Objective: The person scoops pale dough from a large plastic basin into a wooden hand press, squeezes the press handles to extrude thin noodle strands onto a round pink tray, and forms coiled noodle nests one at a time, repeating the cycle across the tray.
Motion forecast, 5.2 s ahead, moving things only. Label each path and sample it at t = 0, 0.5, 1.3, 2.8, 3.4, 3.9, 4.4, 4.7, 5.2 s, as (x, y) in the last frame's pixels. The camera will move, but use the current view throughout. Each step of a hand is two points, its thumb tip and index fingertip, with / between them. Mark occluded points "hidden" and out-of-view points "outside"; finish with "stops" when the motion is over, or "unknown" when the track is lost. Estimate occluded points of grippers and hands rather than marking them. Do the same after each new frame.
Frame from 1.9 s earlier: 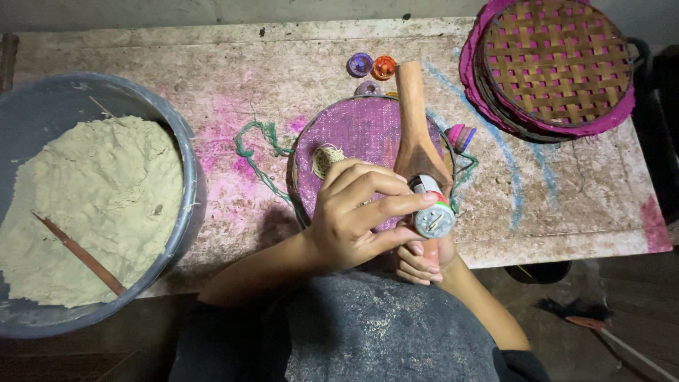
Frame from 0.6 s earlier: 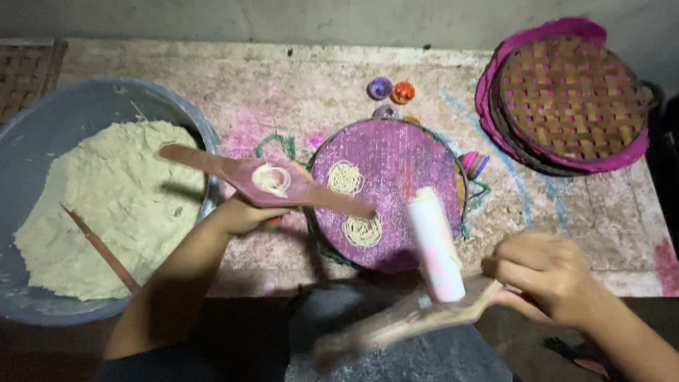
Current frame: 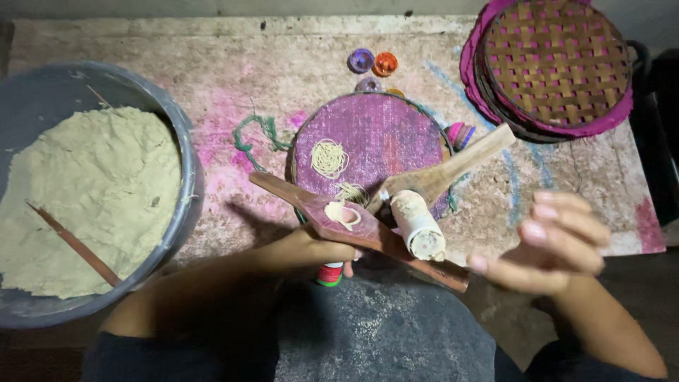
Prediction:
wooden noodle press: (377, 218) (375, 224) (331, 238) (303, 165) (323, 157) (320, 146) (124, 254) outside outside
reddish wooden spatula: (76, 246) (76, 246) (76, 246) (76, 246) (76, 246) (76, 246) (76, 246) (76, 246) (105, 224)
coiled noodle nest: (329, 159) (329, 159) (329, 159) (343, 216) (372, 199) (398, 173) hidden hidden hidden
coiled noodle nest: (351, 195) (351, 195) hidden (348, 221) (375, 202) (401, 175) hidden hidden hidden
left hand: (354, 255)/(367, 243) (352, 264)/(365, 245) (316, 238)/(295, 204) (312, 188)/(311, 180) (333, 176)/(331, 171) (332, 163)/(330, 154) (180, 248)/(180, 230) (7, 310)/outside (10, 239)/outside
right hand: (454, 249)/(465, 262) (463, 252)/(437, 279) (373, 167)/(378, 147) (350, 228)/(347, 205) (373, 208)/(373, 195) (417, 163)/(400, 160) (400, 141)/(420, 105) (155, 188)/(127, 178) (135, 231)/(140, 210)

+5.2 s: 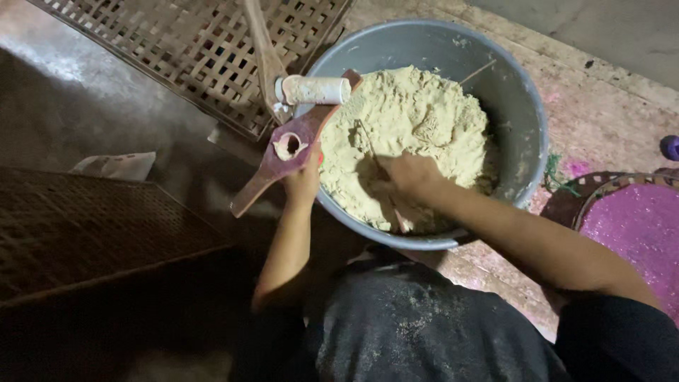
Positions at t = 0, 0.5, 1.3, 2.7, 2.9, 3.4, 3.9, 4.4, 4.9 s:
wooden noodle press: (292, 122) (291, 122) (339, 120) (323, 108) (367, 133) (363, 128) (362, 112) (394, 136) (375, 135)
reddish wooden spatula: (377, 170) (394, 162) (444, 139) (428, 140) (454, 155) (449, 161) (432, 144) (432, 154) (433, 157)
left hand: (314, 143)/(306, 136) (315, 139)/(313, 138) (354, 140)/(349, 125) (343, 131)/(322, 104) (390, 158)/(380, 123) (379, 151)/(371, 126) (380, 136)/(362, 87) (389, 160)/(387, 129) (391, 154)/(383, 126)
right hand: (378, 185)/(385, 169) (376, 135)/(372, 122) (483, 160)/(458, 142) (472, 158)/(442, 140) (485, 164)/(462, 147) (490, 182)/(473, 150) (446, 175)/(439, 142) (441, 164)/(429, 158) (474, 177)/(458, 148)

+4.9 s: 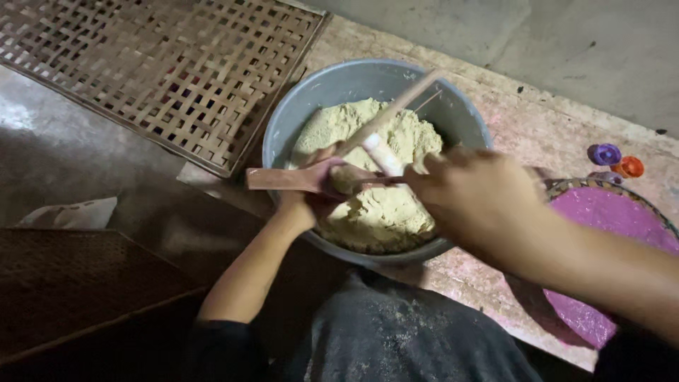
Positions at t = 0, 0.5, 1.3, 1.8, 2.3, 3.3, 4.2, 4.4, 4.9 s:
wooden noodle press: (339, 164) (338, 166) (308, 142) (451, 193) (596, 296) outside (606, 273) (582, 263) (588, 256)
reddish wooden spatula: (390, 180) (388, 175) (353, 187) (374, 198) stops
round pink mesh mat: (610, 260) (610, 260) (610, 260) (610, 260) (610, 260) (569, 269) (598, 273) stops
left hand: (357, 181)/(346, 156) (346, 181)/(343, 153) (323, 156)/(293, 117) (419, 243)/(420, 243) (566, 300)/(564, 265) (495, 229)/(481, 194) (541, 208)/(555, 202) (514, 197)/(529, 197) (519, 185)/(531, 188)
right hand: (428, 195)/(411, 170) (442, 189)/(420, 160) (367, 208)/(358, 181) (520, 172)/(511, 104) outside outside/(677, 319) (657, 307)/(624, 331) (627, 297)/(599, 313) (635, 290)/(602, 302)

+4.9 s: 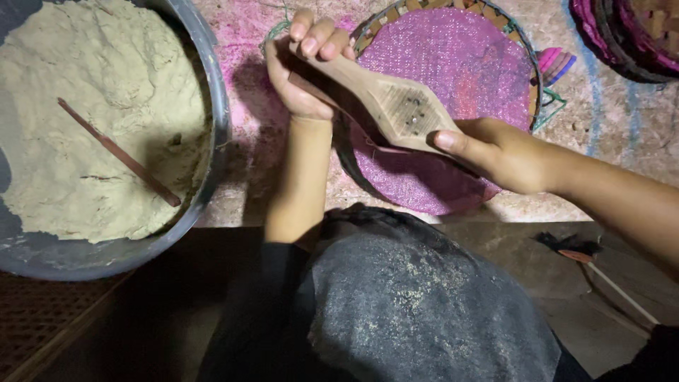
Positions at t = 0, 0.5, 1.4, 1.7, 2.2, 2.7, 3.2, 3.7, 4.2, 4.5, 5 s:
wooden noodle press: (395, 111) (408, 89) (444, 85) (431, 50) (418, 21) (421, 10) (418, 11) (463, 25) outside outside outside
left hand: (275, 47)/(297, 43) (291, 6)/(334, 3) (377, 109)/(368, 64) outside outside unknown
right hand: (443, 137)/(439, 148) (457, 117)/(449, 125) (497, 113)/(468, 136) (480, 72)/(469, 108) (460, 45)/(470, 71) (474, 33)/(472, 54) (462, 36)/(459, 61) (511, 47)/(488, 86) (489, 21)/(487, 33) (513, 9)/(511, 34) outside/(519, 25)

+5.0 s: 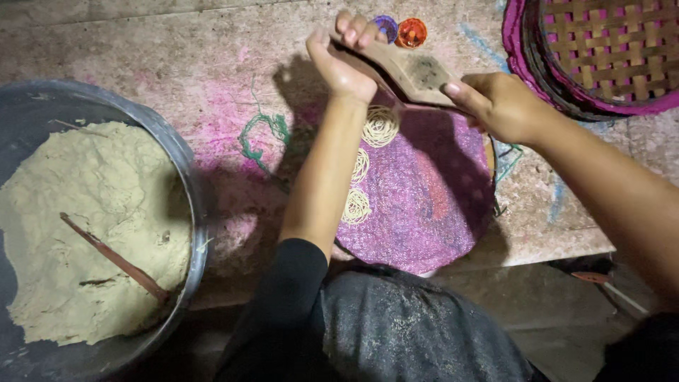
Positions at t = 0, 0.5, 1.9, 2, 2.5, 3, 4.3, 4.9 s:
wooden noodle press: (412, 74) (410, 65) (443, 90) (453, 95) (474, 78) (503, 65) outside outside
reddish wooden spatula: (115, 258) (115, 258) (115, 258) (115, 258) (115, 258) (115, 258) (115, 258) (110, 228)
round pink mesh mat: (412, 183) (412, 183) (412, 183) (412, 183) (412, 183) (407, 182) (229, 309) (229, 309)
left hand: (318, 25)/(340, 31) (364, 78)/(381, 78) (357, 11)/(386, 38) (365, 20)/(393, 44) (411, 52)/(435, 60) (420, 87)/(420, 58) outside outside
right hand: (449, 89)/(455, 103) (449, 86)/(458, 112) (483, 106)/(486, 133) (491, 108)/(492, 136) (517, 96)/(512, 121) (533, 99)/(520, 120) (199, 239)/(176, 247) (156, 245)/(164, 222)

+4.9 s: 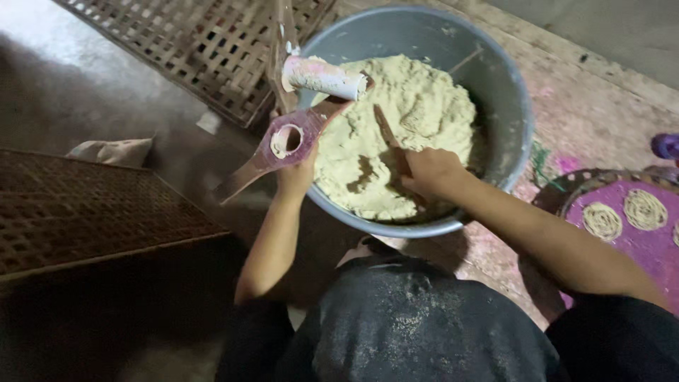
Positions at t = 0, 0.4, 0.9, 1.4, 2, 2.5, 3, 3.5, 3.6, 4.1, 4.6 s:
wooden noodle press: (289, 117) (278, 115) (278, 113) (335, 125) (337, 106) (351, 99) (373, 124) (357, 125) (372, 126) (333, 104) (314, 83)
reddish wooden spatula: (395, 146) (398, 99) (361, 133) (424, 127) (428, 119) (422, 125) (416, 135) (416, 133) (410, 132) (384, 129) (389, 157)
left hand: (315, 137)/(311, 129) (305, 139)/(302, 132) (307, 134)/(303, 125) (356, 135)/(330, 97) (363, 128)/(354, 114) (371, 130)/(354, 92) (377, 158)/(368, 95) (367, 147)/(363, 114) (378, 150)/(377, 118) (357, 124)/(344, 92) (341, 101)/(324, 69)
right hand: (405, 179)/(416, 169) (423, 112)/(412, 100) (371, 144)/(348, 127) (456, 136)/(431, 130) (469, 143)/(455, 118) (441, 160)/(429, 134) (437, 145)/(425, 144) (458, 150)/(448, 129) (422, 157)/(417, 141) (406, 154)/(384, 120) (405, 168)/(393, 141)

